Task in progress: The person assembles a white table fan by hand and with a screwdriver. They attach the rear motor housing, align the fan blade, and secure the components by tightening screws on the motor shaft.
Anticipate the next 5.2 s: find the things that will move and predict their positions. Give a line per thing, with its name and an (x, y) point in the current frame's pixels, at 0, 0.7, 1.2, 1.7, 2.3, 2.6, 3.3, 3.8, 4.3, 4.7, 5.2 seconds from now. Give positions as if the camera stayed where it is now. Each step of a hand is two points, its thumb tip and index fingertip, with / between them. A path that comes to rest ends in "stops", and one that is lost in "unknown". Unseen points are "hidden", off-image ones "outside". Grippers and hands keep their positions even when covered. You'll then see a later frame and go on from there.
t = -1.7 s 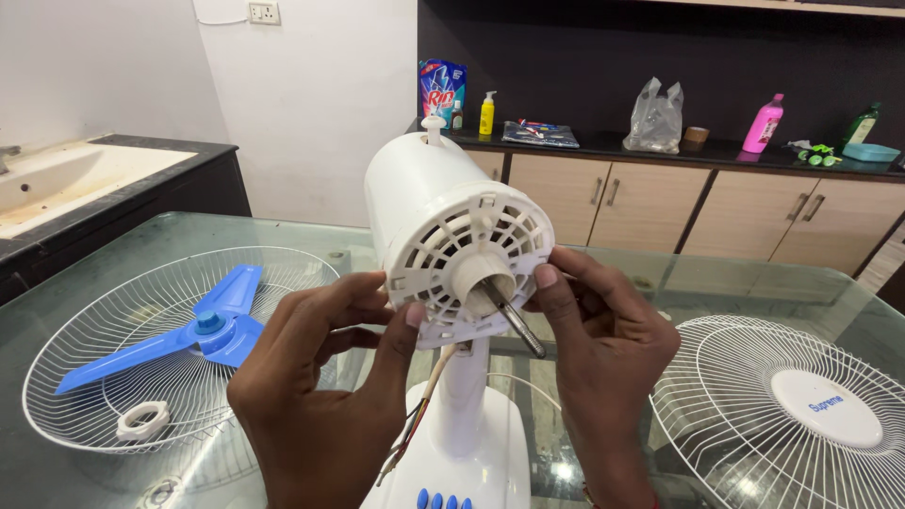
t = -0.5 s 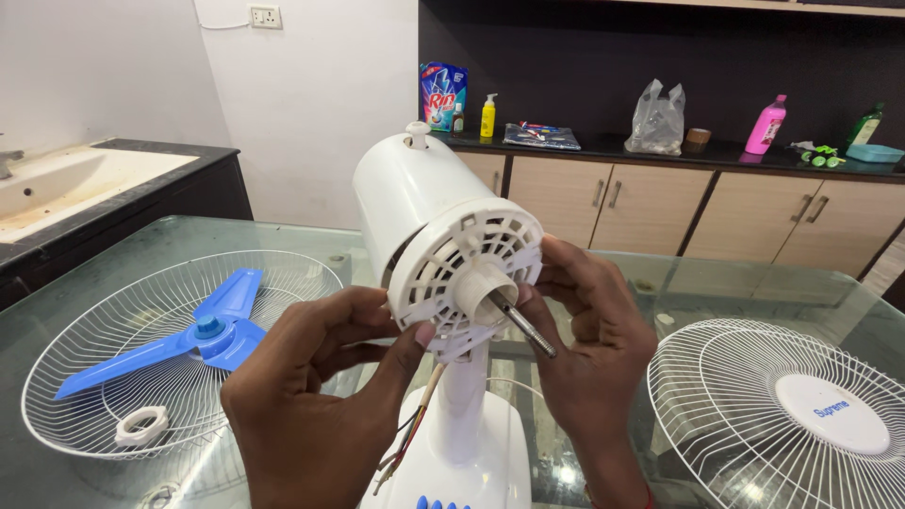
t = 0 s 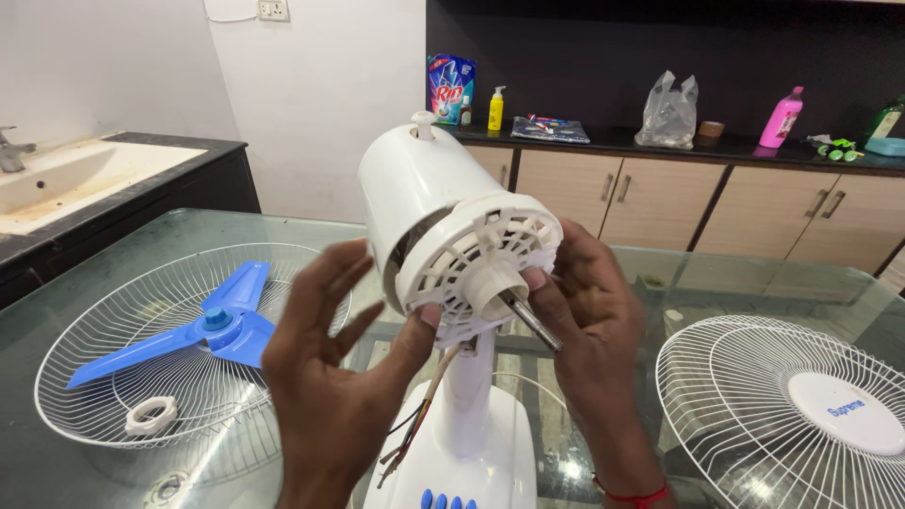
white table fan body with motor housing: (424, 184) (458, 171) (463, 171) (461, 167) (456, 166) (455, 168) (450, 169) (448, 169) (449, 169) (446, 171) (440, 168)
left hand: (432, 314)/(367, 244) (415, 300)/(386, 229) (416, 299)/(390, 227) (420, 302)/(374, 237) (420, 293)/(385, 263) (421, 294)/(385, 262) (422, 295)/(390, 264) (423, 294)/(390, 264) (424, 295)/(388, 272) (418, 295)/(386, 269) (415, 294)/(386, 265)
right hand: (534, 278)/(547, 226) (533, 280)/(526, 246) (539, 280)/(555, 251) (533, 281)/(554, 260) (534, 272)/(561, 266) (535, 275)/(559, 268) (536, 277)/(563, 256) (537, 274)/(558, 256) (535, 275)/(553, 257) (536, 275)/(559, 263) (534, 275)/(557, 263)

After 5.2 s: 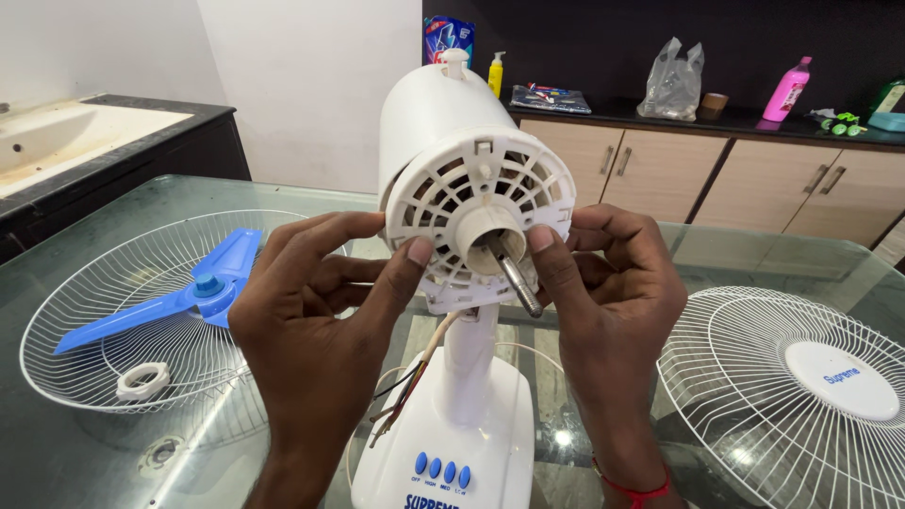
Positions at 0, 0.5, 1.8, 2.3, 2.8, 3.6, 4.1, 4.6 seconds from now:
round white slotted motor cover: (481, 219) (478, 228) (492, 260) stops
white table fan body with motor housing: (443, 110) (438, 128) (474, 322) stops
left hand: (414, 251)/(382, 219) (417, 260)/(385, 237) (307, 362)/(298, 329) (294, 373)/(297, 360) (323, 363)/(333, 354) (349, 344)/(343, 355) (441, 461)/(461, 452) (498, 456)/(522, 446)
right hand: (544, 233)/(568, 221) (564, 253)/(591, 253) (355, 486)/(392, 482) (385, 441)/(422, 442) (392, 436)/(416, 429) (407, 444)/(407, 420) (458, 423)/(470, 393) (528, 411)/(525, 370)

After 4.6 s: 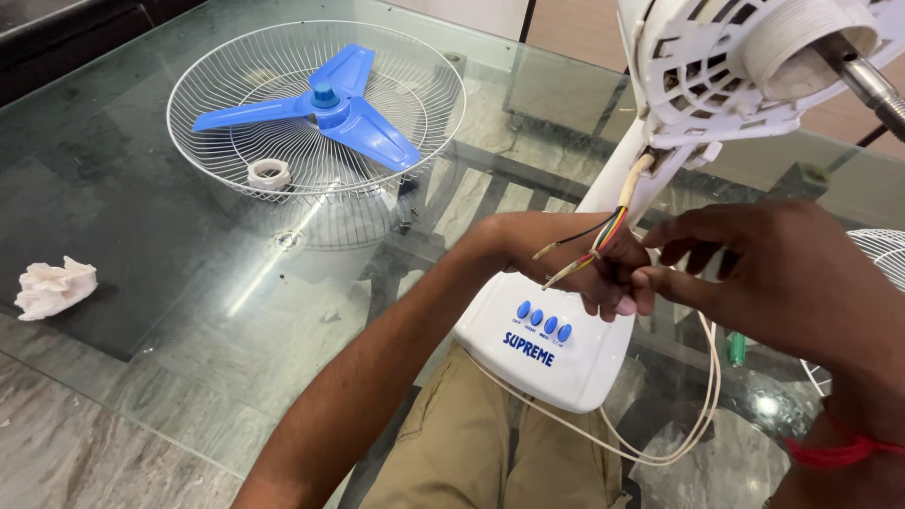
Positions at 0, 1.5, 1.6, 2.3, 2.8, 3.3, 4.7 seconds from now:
green-handled screwdriver: (735, 344) (735, 344) (751, 331) (835, 263) outside hidden hidden
left hand: (606, 311)/(633, 309) (704, 234)/(707, 223) (703, 235)/(706, 225) (724, 267)/(728, 261) (844, 369)/(857, 378) outside (797, 77)/(822, 41)
right hand: (654, 278)/(659, 238) (749, 321)/(760, 323) (739, 332)/(763, 336) (817, 284)/(825, 268) outside outside outside

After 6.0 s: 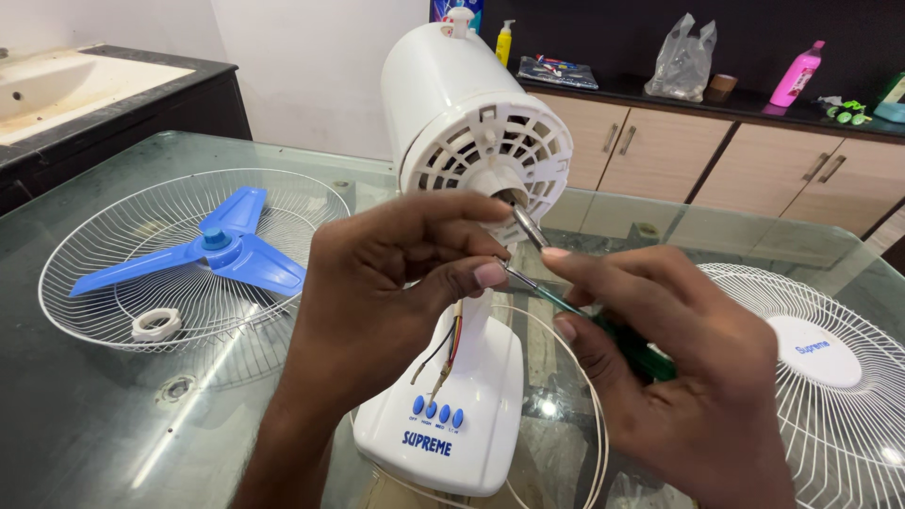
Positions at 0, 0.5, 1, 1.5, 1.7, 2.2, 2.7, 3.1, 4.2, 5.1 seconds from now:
round white slotted motor cover: (489, 158) (489, 158) (489, 158) (488, 170) (486, 173) (486, 178) (496, 192) (495, 191) (499, 163) (531, 141)
white table fan body with motor housing: (441, 75) (441, 75) (441, 75) (441, 75) (441, 74) (442, 68) (435, 60) (440, 60) (424, 72) (415, 77)
green-handled screwdriver: (601, 324) (581, 351) (574, 336) (624, 302) (627, 302) (620, 284) (588, 269) (575, 206) (600, 277) (589, 297)
small metal screw: (502, 263) (511, 269) (521, 274) (592, 215) (589, 201) (591, 180) (575, 151) (580, 154) (594, 162) (562, 195)
left hand: (499, 273)/(501, 212) (504, 274)/(471, 206) (510, 276)/(482, 220) (465, 210)/(417, 171) (497, 250)/(441, 144) (491, 268)/(433, 110) (504, 252)/(458, 110) (509, 287)/(436, 132) (468, 229)/(434, 126) (515, 231)/(513, 183)
right hand: (555, 326)/(554, 249) (548, 345)/(524, 267) (539, 332)/(540, 266) (605, 267)/(612, 219) (594, 251)/(604, 200) (596, 230)/(610, 182) (566, 198)/(592, 149) (558, 211)/(585, 161) (588, 211)/(615, 161) (568, 250)/(591, 192)

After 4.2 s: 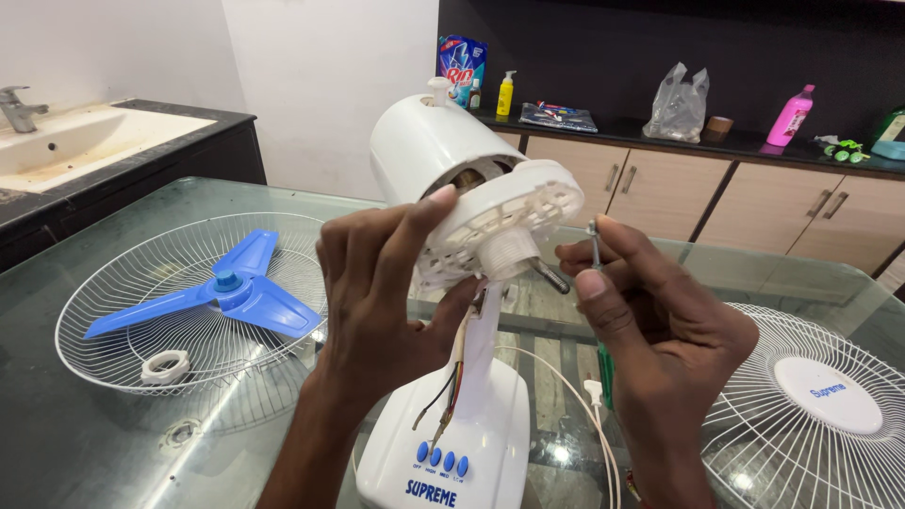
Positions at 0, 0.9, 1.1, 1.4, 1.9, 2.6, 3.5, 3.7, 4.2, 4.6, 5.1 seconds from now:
round white slotted motor cover: (502, 226) (528, 218) (528, 218) (528, 218) (528, 218) (528, 218) (528, 218) (528, 218) (528, 218) (528, 218) (516, 232)
white table fan body with motor housing: (431, 144) (422, 157) (403, 217) (403, 217) (403, 217) (403, 217) (403, 217) (403, 217) (403, 217) (403, 217) (395, 199)
green-handled screwdriver: (602, 336) (592, 358) (578, 334) (565, 334) (587, 348) (584, 360) (576, 376) (607, 421) (609, 435) (587, 380) (652, 302)
small metal screw: (593, 226) (563, 257) (543, 271) (527, 278) (528, 286) (527, 300) hidden hidden hidden hidden (651, 215)
left hand: (474, 286)/(440, 196) (516, 296)/(513, 251) (529, 289)/(532, 243) (520, 298)/(520, 260) (515, 296)/(527, 270) (513, 307)/(520, 287) (510, 322)/(518, 319) (507, 322)/(517, 321) (503, 330)/(509, 324) (513, 337)/(507, 319) (528, 286)/(442, 256)
right hand: (588, 273)/(612, 225) (569, 311)/(590, 254) (557, 330)/(575, 269) (531, 342)/(547, 276) (541, 346)/(558, 271) (540, 352)/(554, 285) (530, 372)/(540, 304) (527, 366)/(525, 315) (532, 376)/(520, 311) (533, 358)/(544, 296) (637, 260)/(660, 217)

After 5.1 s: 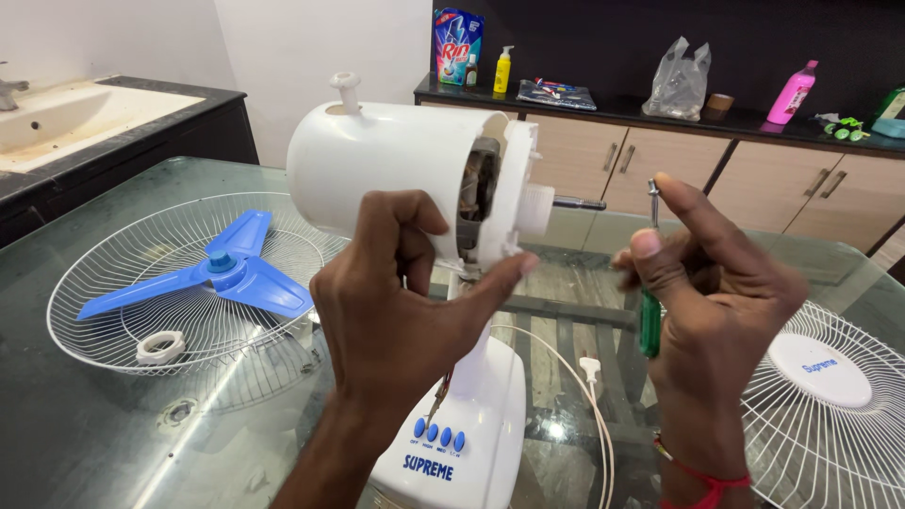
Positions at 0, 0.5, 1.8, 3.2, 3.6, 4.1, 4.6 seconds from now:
round white slotted motor cover: (512, 201) (511, 218) (471, 212) (474, 203) (477, 201) (481, 207) (488, 207)
white table fan body with motor housing: (385, 167) (421, 139) (468, 106) (468, 97) (470, 98) (474, 101) (479, 100)
green-handled screwdriver: (652, 276) (612, 289) (557, 248) (561, 247) (563, 248) (568, 249) (572, 252)
small metal screw: (653, 185) (614, 195) (551, 215) (554, 212) (556, 215) (560, 217) (552, 205)
left hand: (525, 260)/(435, 228) (470, 246)/(388, 152) (439, 204)/(394, 169) (431, 211)/(395, 182) (433, 205)/(398, 178) (436, 210)/(402, 182) (440, 209)/(406, 180)
right hand: (637, 232)/(662, 188) (600, 236)/(628, 188) (543, 257)/(568, 210) (549, 259)/(576, 205) (552, 262)/(577, 211) (555, 259)/(579, 204) (558, 269)/(566, 206)

